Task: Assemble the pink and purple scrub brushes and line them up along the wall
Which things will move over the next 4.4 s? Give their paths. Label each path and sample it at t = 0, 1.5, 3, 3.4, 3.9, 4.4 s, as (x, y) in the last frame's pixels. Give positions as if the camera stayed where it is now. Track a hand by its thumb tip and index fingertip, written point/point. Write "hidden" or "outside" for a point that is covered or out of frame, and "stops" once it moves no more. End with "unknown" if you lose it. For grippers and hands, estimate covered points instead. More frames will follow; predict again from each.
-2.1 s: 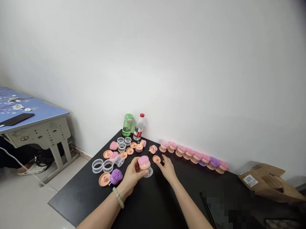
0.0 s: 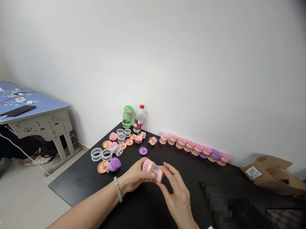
pink brush head with clear cup body: (151, 168) (151, 172) (223, 163) stops
orange round lid: (159, 176) (161, 180) hidden (218, 168) stops
clear plastic cup body: (118, 151) (118, 151) (118, 151) (118, 151) (117, 152) (149, 154)
left hand: (158, 177)/(152, 168) (157, 184)/(154, 165) (154, 193)/(162, 174) (161, 197)/(161, 183) (169, 194)/(162, 199) (149, 163)/(144, 157)
right hand: (163, 180)/(160, 169) (157, 184)/(158, 173) unknown

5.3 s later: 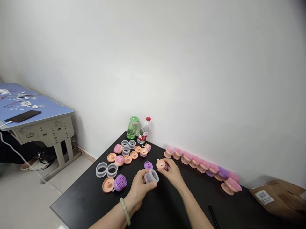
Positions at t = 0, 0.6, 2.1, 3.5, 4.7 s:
clear plastic cup body: (152, 177) (165, 198) (170, 207) (171, 202) (197, 185)
pink brush head: (162, 165) (176, 203) (180, 215) (183, 210) (207, 191)
left hand: (160, 184)/(154, 173) (172, 211)/(165, 190) outside/(178, 197) (171, 206)/(173, 184) (164, 196)/(166, 180)
right hand: (160, 169)/(161, 162) (171, 211)/(172, 193) (172, 218)/(173, 214) (175, 212)/(175, 203) (203, 193)/(203, 184)

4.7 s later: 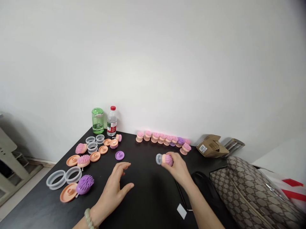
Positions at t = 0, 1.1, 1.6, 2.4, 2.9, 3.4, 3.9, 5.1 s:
clear plastic cup body: (159, 159) hidden (177, 152) stops
pink brush head: (167, 160) (179, 148) stops
purple brush head: (85, 184) (85, 184) (85, 184) (85, 184) (105, 188) (145, 170) (141, 181) (139, 188)
clear plastic cup body: (73, 175) (73, 175) (73, 175) (73, 175) (75, 175) (130, 170) (129, 185) (127, 187)
left hand: (130, 180)/(132, 166) (126, 189)/(131, 179) (128, 183)/(133, 177) (67, 207)/(68, 195) (75, 181)/(73, 172) (131, 180)/(133, 163) (139, 193)/(135, 178) (131, 201)/(132, 179)
right hand: (165, 163)/(165, 156) (160, 154)/(156, 149) unknown

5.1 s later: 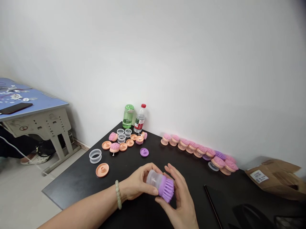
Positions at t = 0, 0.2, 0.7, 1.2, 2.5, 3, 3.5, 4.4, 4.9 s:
purple brush head: (166, 188) (165, 180) (167, 184) (163, 186) (160, 190) (163, 186) (166, 183) (169, 185) (166, 186)
left hand: (161, 196)/(160, 175) (162, 193)/(159, 171) (162, 190)/(160, 173) (161, 181)/(158, 176) (160, 171)/(155, 183) (159, 170)/(159, 179) (163, 185)/(161, 172) (160, 176)/(158, 171) (164, 183)/(160, 176)
right hand: (159, 192)/(168, 170) (164, 187)/(167, 170) (163, 186)/(167, 173) (163, 187)/(161, 178) (165, 194)/(157, 189) (164, 188)/(163, 176) (162, 188)/(165, 175) (165, 188)/(167, 179) (161, 189)/(166, 177)

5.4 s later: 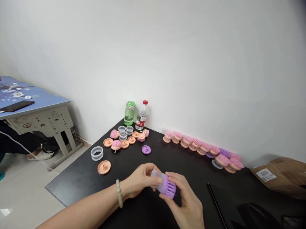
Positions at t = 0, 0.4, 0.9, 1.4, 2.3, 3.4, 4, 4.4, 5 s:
purple brush head: (168, 187) (167, 189) (172, 186) (169, 184) (139, 148) (156, 171) (154, 173) (150, 169) (151, 168)
clear plastic cup body: (157, 180) (156, 182) (160, 181) (156, 181) (146, 155) (164, 178) (158, 178) (152, 172) (153, 171)
purple round lid: (146, 149) (146, 149) (146, 149) (146, 149) hidden (172, 184) (169, 184) (161, 175) (162, 174)
black smartphone: (223, 206) (223, 206) (223, 206) (223, 206) (223, 206) (223, 206) (223, 206) (223, 206) (235, 216)
left hand: (167, 182)/(162, 177) (165, 178)/(161, 181) (169, 200)/(166, 176) (163, 194)/(162, 178) (147, 154)/(143, 145) (163, 186)/(160, 169) (162, 186)/(163, 172) (156, 173)/(155, 164) (159, 173)/(156, 164)
right hand: (164, 190)/(167, 181) (166, 190)/(163, 185) (166, 183)/(167, 175) (163, 185)/(169, 172) (146, 153)/(145, 150) (169, 189)/(171, 173) (161, 194)/(166, 170) (244, 198)/(226, 186) (256, 210)/(240, 195)

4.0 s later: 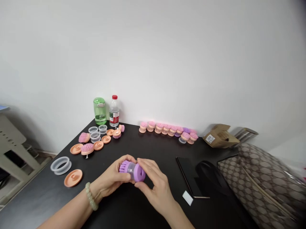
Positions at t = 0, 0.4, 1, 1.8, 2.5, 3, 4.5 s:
purple brush head: (125, 168) (123, 165) (124, 163) (131, 153) (124, 155) stops
clear plastic cup body: (132, 170) (128, 167) (129, 165) (129, 156) (129, 150) stops
purple round lid: (139, 173) (134, 167) (135, 165) (137, 153) (139, 149) (140, 147) (140, 147)
black smartphone: (191, 177) (191, 177) (193, 176) (182, 168) (142, 170) (144, 180) (146, 179)
left hand: (133, 177)/(136, 163) (129, 167)/(130, 157) (132, 166)/(131, 157) (132, 160)/(140, 147) (131, 152)/(146, 160) (135, 155)/(149, 166) (133, 155)/(149, 156)
right hand: (134, 184)/(136, 161) (197, 161)/(187, 156) (205, 166)/(196, 159) (184, 174)/(188, 167) (153, 170)/(149, 162) (154, 180)/(151, 168) (162, 176)/(161, 167)

